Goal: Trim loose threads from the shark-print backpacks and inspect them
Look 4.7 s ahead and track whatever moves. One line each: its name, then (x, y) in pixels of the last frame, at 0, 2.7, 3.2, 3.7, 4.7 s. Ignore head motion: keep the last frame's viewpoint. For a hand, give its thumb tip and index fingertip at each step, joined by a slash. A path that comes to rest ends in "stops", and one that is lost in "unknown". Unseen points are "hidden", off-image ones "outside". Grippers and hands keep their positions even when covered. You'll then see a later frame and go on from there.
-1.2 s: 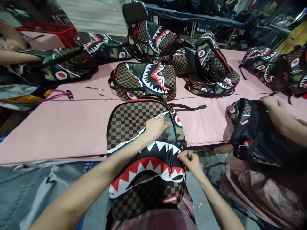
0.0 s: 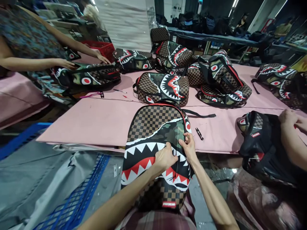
shark-print checkered and camo backpack: (156, 155) hidden (156, 149) (150, 161) (155, 153)
small black thread snips: (200, 134) hidden (203, 139) (197, 145) (182, 132)
right hand: (180, 141)/(184, 136) (196, 122)/(194, 121) (204, 131)/(202, 134) (189, 145)/(189, 142) (183, 135)/(181, 131)

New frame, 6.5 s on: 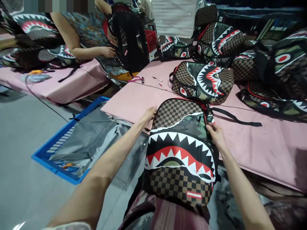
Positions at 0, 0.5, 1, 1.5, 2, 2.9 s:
shark-print checkered and camo backpack: (181, 150) (179, 156) (181, 154) (182, 161) (181, 162) (180, 159)
small black thread snips: (213, 127) (243, 173) (226, 184) (232, 194) hidden hidden
right hand: (208, 126)/(209, 125) (223, 169)/(226, 170) (215, 181)/(216, 185) (220, 186)/(215, 187) (185, 133)/(184, 129) (198, 130)/(197, 127)

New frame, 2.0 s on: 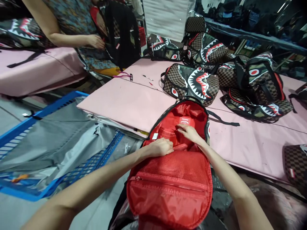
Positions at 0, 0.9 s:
left hand: (173, 150)/(169, 153) (166, 144)/(169, 145)
right hand: (177, 132)/(175, 129) (189, 129)/(187, 126)

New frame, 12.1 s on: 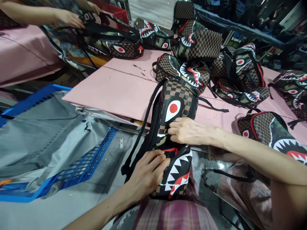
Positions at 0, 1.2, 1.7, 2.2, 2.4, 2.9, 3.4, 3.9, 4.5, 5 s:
shark-print checkered and camo backpack: (170, 137) (161, 134) (135, 134) (175, 142) (167, 144) (165, 148) (166, 146) (173, 137) (165, 126) (158, 139)
small black thread snips: hidden (181, 124) (180, 135) (210, 170) (199, 175) (184, 132) (194, 136) (185, 155) (174, 149) (167, 144)
left hand: (162, 166)/(170, 161) (144, 145)/(143, 145) unknown
right hand: (173, 138)/(178, 139) (185, 123)/(185, 118) (176, 131)/(170, 133) (203, 162)/(195, 155) (198, 162)/(186, 160) (186, 136)/(181, 137) (186, 138)/(182, 138) (186, 149)/(180, 150) (174, 158)/(171, 158) (178, 139)/(172, 140)

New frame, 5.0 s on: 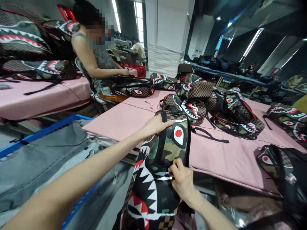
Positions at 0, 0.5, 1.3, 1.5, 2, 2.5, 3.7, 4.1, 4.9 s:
shark-print checkered and camo backpack: (158, 169) (185, 145) (170, 143) (167, 144) (161, 154) (154, 156) (153, 149) (166, 141) (167, 136)
small black thread snips: (166, 176) (232, 184) (196, 151) (199, 151) (184, 126) (167, 126) (176, 124) (192, 149) (207, 135)
right hand: (177, 171)/(171, 171) (219, 179)/(219, 162) (195, 136)/(190, 128) (195, 136)/(187, 129) (185, 132)/(188, 122) (171, 127)/(174, 126) (175, 129)/(177, 117) (192, 142)/(183, 131) (212, 134)/(202, 124)

